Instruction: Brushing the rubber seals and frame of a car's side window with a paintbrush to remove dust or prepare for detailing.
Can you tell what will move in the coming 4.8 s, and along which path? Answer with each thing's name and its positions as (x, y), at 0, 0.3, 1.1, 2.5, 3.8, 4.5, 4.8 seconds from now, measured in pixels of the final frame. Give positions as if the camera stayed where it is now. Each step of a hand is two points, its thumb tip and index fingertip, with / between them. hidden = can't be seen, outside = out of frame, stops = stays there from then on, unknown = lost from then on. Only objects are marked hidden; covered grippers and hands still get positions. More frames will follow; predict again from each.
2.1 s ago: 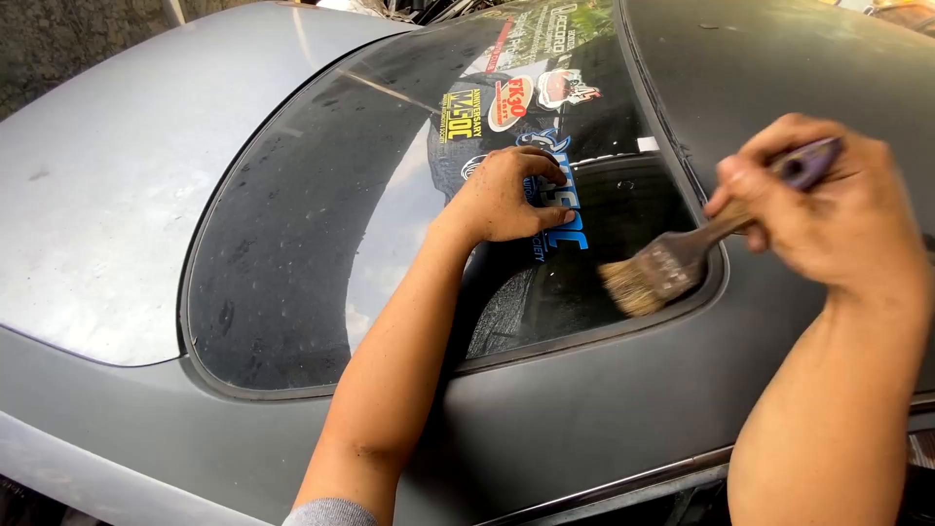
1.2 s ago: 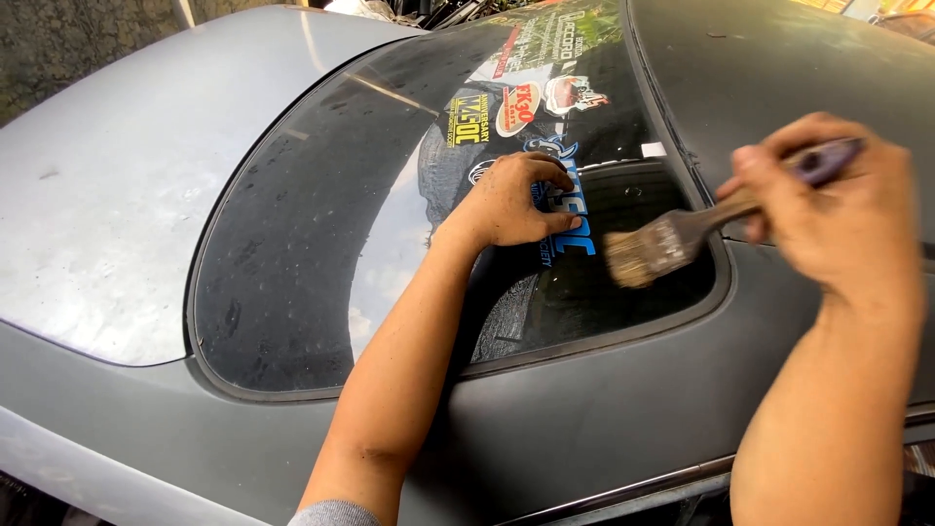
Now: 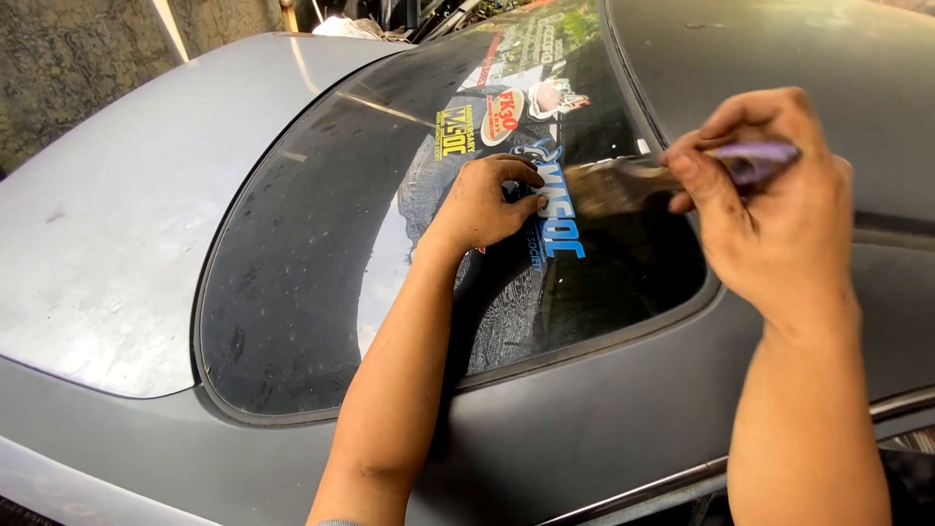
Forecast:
paintbrush with purple-tipped handle: (669, 177) (535, 241) (520, 226) (775, 319) (811, 343) (809, 364) (806, 369)
left hand: (536, 201)/(543, 189) (509, 176)/(514, 170) (494, 170)/(501, 167) (540, 200)/(540, 192) (599, 256)/(592, 231) stops
right hand: (655, 157)/(699, 146) (505, 260)/(521, 250) (493, 232)/(506, 233) (771, 316)/(775, 311) (825, 328)/(845, 331) (838, 372)/(871, 373) (834, 383)/(863, 384)

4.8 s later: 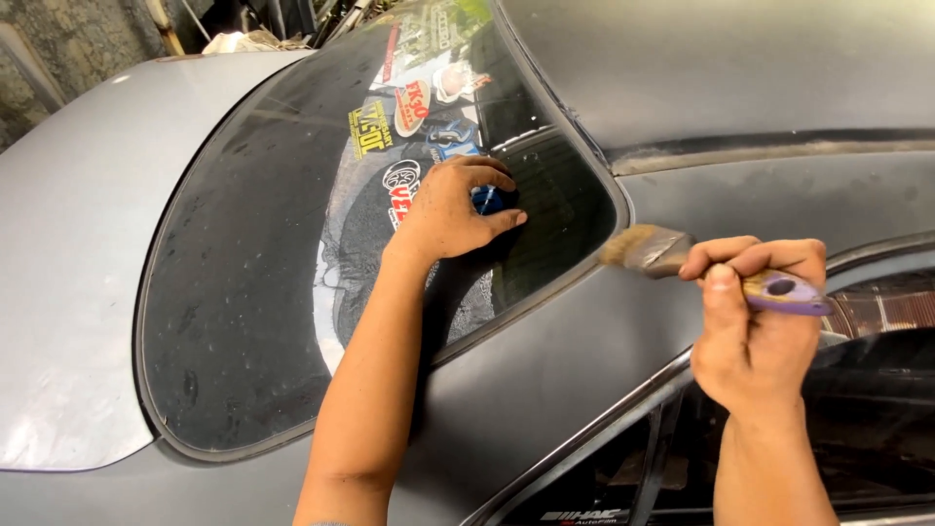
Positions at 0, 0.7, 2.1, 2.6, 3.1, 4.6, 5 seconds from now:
paintbrush with purple-tipped handle: (701, 267) (673, 285) (648, 301) (569, 342) (575, 356) (627, 304) (683, 268)
right hand: (722, 272)/(745, 268) (669, 291)/(697, 286) (638, 308)/(661, 309) (551, 359)/(571, 360) (552, 375)/(565, 378) (612, 310)/(626, 307) (675, 261)/(695, 272)

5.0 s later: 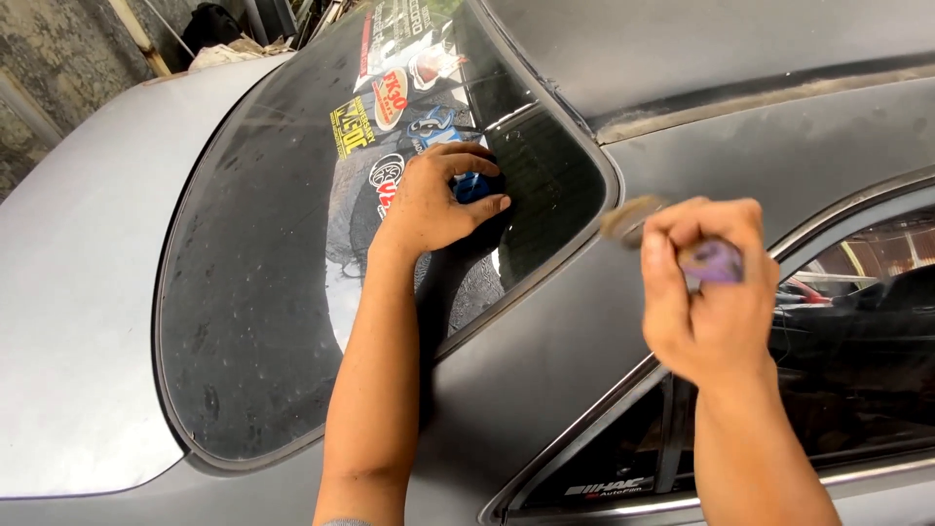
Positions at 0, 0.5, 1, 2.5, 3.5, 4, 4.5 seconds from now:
paintbrush with purple-tipped handle: (669, 241) (626, 280) (527, 327) (456, 409) (443, 420) (455, 433) (484, 417)
left hand: (507, 201)/(499, 178) (507, 199)/(499, 176) (503, 200)/(497, 178) (501, 199)/(495, 177) (502, 201)/(496, 177) (478, 207)/(483, 181) (378, 303)/(372, 283)
right hand: (661, 235)/(682, 243) (621, 282)/(634, 276) (508, 365)/(491, 377) (421, 461)/(445, 464) (410, 484)/(426, 481) (431, 496)/(450, 485) (447, 469)/(461, 470)

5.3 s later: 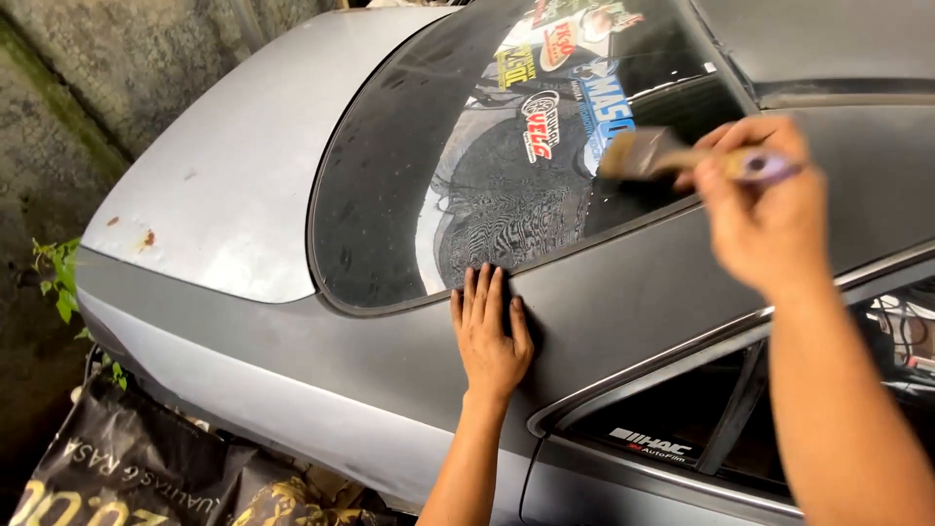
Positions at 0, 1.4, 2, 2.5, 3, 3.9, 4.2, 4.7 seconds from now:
paintbrush with purple-tipped handle: (694, 161) (675, 314) (599, 381) outside outside outside outside outside
left hand: (514, 302)/(500, 269) (474, 317)/(482, 293) (503, 319)/(493, 294) (708, 293)/(714, 275) (921, 114)/(873, 95) outside outside outside
right hand: (704, 160)/(724, 148) (681, 346)/(693, 341) (611, 388)/(610, 377) outside outside outside outside outside

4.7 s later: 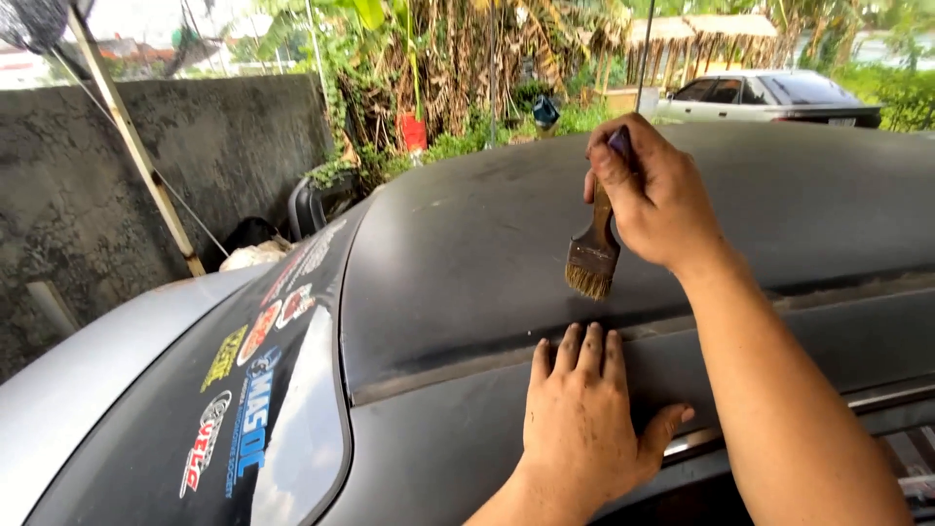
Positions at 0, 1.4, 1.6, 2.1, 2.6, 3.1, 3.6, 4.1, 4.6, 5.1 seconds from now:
paintbrush with purple-tipped handle: (602, 216) (578, 245) (571, 224) (557, 240) (538, 262) (504, 294) (450, 513) outside (650, 516) outside
left hand: (687, 407)/(608, 330) (708, 409)/(612, 330) (708, 412)/(616, 332) (710, 413)/(621, 334) (707, 414)/(624, 333) (590, 468)/(523, 383) outside outside outside outside
right hand: (592, 153)/(594, 166) (570, 168)/(566, 197) (559, 173)/(563, 189) (540, 220)/(534, 220) (524, 219)/(526, 238) (482, 249)/(487, 255) (495, 447)/(489, 447) outside outside/(699, 525) outside

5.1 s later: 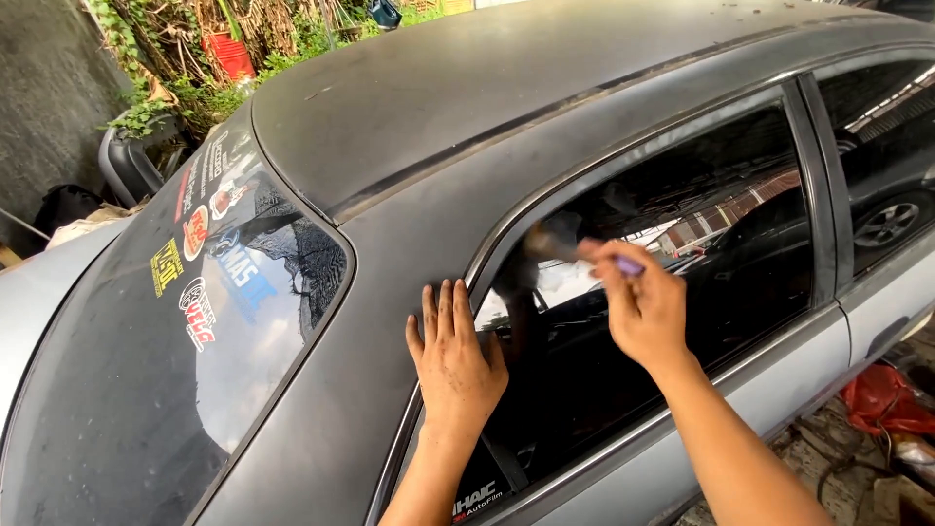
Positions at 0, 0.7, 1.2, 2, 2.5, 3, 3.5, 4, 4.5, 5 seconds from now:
paintbrush with purple-tipped handle: (584, 253) (582, 282) (578, 267) (613, 233) (734, 190) (790, 154) (783, 140) (782, 205) (805, 152) (854, 215)
left hand: (490, 340)/(458, 286) (466, 313)/(468, 282) (480, 308)/(486, 281) (528, 288)/(524, 255) (591, 230)/(578, 194) (640, 207)/(622, 170) (708, 189)/(700, 147) (725, 183)/(724, 144) (729, 177)/(734, 137) (737, 177)/(728, 140)
right hand: (595, 263)/(591, 258) (604, 278)/(594, 274) (625, 257)/(613, 256) (658, 207)/(645, 208) (808, 178)/(770, 191) (852, 149)/(823, 158) (758, 167)/(761, 154) (779, 203)/(786, 205) (784, 162)/(785, 165) (838, 223)/(834, 228)

